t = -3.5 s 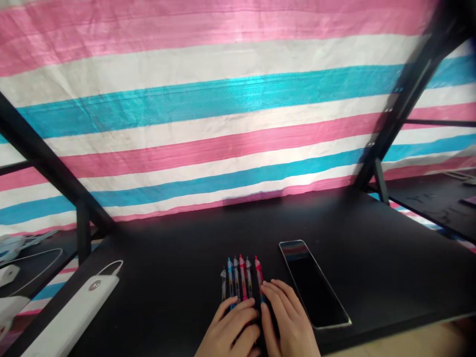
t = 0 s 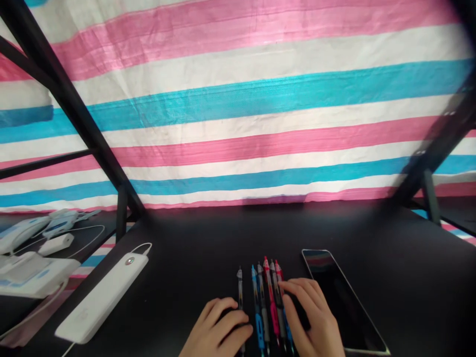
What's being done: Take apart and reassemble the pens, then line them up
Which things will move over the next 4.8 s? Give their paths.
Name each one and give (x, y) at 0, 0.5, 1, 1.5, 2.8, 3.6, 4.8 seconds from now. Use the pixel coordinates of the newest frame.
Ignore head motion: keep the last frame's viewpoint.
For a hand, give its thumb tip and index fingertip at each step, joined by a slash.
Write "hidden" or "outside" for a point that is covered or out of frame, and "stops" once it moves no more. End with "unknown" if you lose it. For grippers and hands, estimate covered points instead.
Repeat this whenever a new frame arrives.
clear pen with grey grip: hidden (246, 298) (252, 301) (252, 296) (251, 292) (253, 292) (258, 292)
right hand: (288, 296)/(278, 290) (272, 304)/(265, 311) (280, 298)/(266, 302) (281, 299)/(272, 292) (288, 288)/(288, 311) (286, 293)/(284, 300) (302, 292)/(299, 288)

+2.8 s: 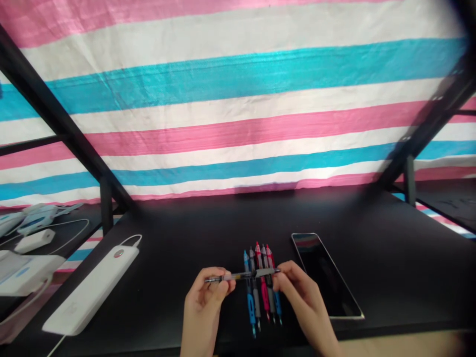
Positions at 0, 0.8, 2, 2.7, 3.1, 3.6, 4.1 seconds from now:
left hand: (228, 278)/(224, 276) (229, 279)/(224, 275) (215, 275)/(215, 275) (217, 274)/(216, 274) (231, 279)/(228, 281) (227, 278)/(224, 278) (225, 277)/(224, 278)
right hand: (277, 270)/(277, 290) (275, 274)/(274, 280) (291, 272)/(288, 269) (289, 274)/(287, 271) (274, 281)/(275, 283) stops

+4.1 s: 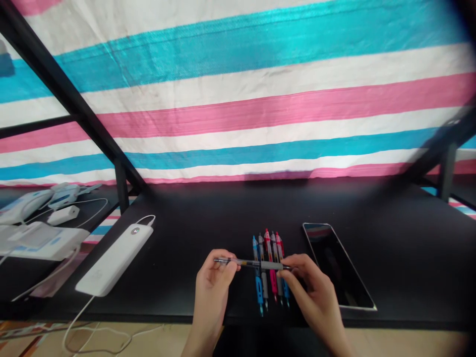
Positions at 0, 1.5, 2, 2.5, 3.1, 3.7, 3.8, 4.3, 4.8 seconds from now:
clear pen with grey grip: (251, 264) (234, 287) (227, 273) (221, 270) (199, 266) (198, 267) (197, 268) (196, 262) (196, 262)
left hand: (234, 259)/(232, 260) (224, 256)/(217, 248) (220, 240)/(214, 230) (217, 237)/(212, 228) (205, 240)/(202, 228) (200, 243)/(201, 236) (199, 243)/(200, 237) (242, 277)/(259, 272) (242, 272)/(257, 280)
right hand: (282, 269)/(282, 267) (285, 268)/(279, 271) (284, 268)/(278, 273) (282, 269)/(277, 276) (280, 271)/(278, 278) (281, 270)/(278, 280) (281, 270)/(277, 279) (282, 267)/(277, 275) (285, 265)/(279, 275)

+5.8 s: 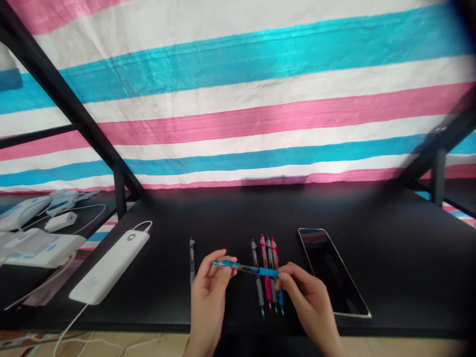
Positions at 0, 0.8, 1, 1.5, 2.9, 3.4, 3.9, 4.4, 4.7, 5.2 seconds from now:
light blue pen: (248, 269) (247, 273) (246, 274) (246, 275) (243, 278) (246, 273) (241, 284) (242, 259) (247, 270) (245, 271)
left hand: (228, 262)/(223, 253) (230, 266)/(225, 266) (229, 266)/(224, 266) (227, 267)/(223, 267) (229, 273)/(222, 273) (233, 269)/(226, 269) (227, 285)/(223, 284) (224, 260)/(218, 257) (230, 271)/(224, 270) (227, 268)/(223, 268)
right hand: (277, 272)/(277, 290) (276, 277)/(270, 279) (276, 278)/(270, 278) (278, 281)/(271, 280) (275, 280)/(260, 277) (275, 280)/(260, 271) (259, 293)/(277, 318) (266, 264)/(264, 269) (277, 268)/(279, 288) (278, 270)/(277, 291)

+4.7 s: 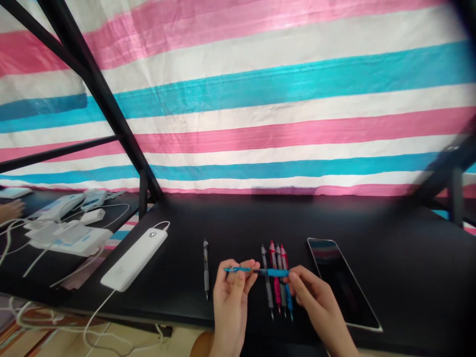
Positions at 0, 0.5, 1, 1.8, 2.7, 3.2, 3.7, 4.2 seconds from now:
light blue pen: (258, 271) (256, 271) (258, 271) (258, 269) (261, 269) (264, 268) (264, 268) (268, 265)
left hand: (244, 267)/(237, 268) (240, 265)/(236, 267) (240, 263)/(237, 264) (240, 262)/(236, 263) (240, 261)/(237, 261) (238, 263)/(234, 259) (247, 263)/(239, 255) (235, 262)/(229, 259)
right hand: (287, 270)/(288, 291) (288, 272)/(287, 293) (290, 269)/(291, 289) (291, 271)/(289, 286) (287, 275)/(284, 274) (303, 273)/(301, 272) (295, 273)/(295, 278) (307, 273)/(304, 275)

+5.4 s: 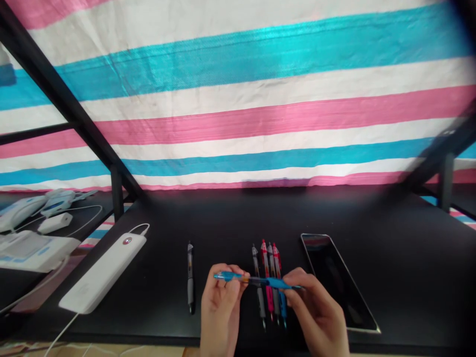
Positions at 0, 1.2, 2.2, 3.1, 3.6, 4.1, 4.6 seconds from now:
light blue pen: (256, 281) (248, 276) (248, 280) (204, 295) (194, 273) (188, 261) (197, 272)
left hand: (236, 276)/(232, 273) (231, 274)/(226, 268) (231, 274)/(228, 268) (193, 267)/(184, 255) (188, 247)/(181, 237) (185, 236)/(180, 226) (198, 249)/(195, 235)
right hand: (286, 288)/(283, 288) (280, 286)/(277, 273) (279, 284)/(283, 314) (284, 286)/(280, 277) stops

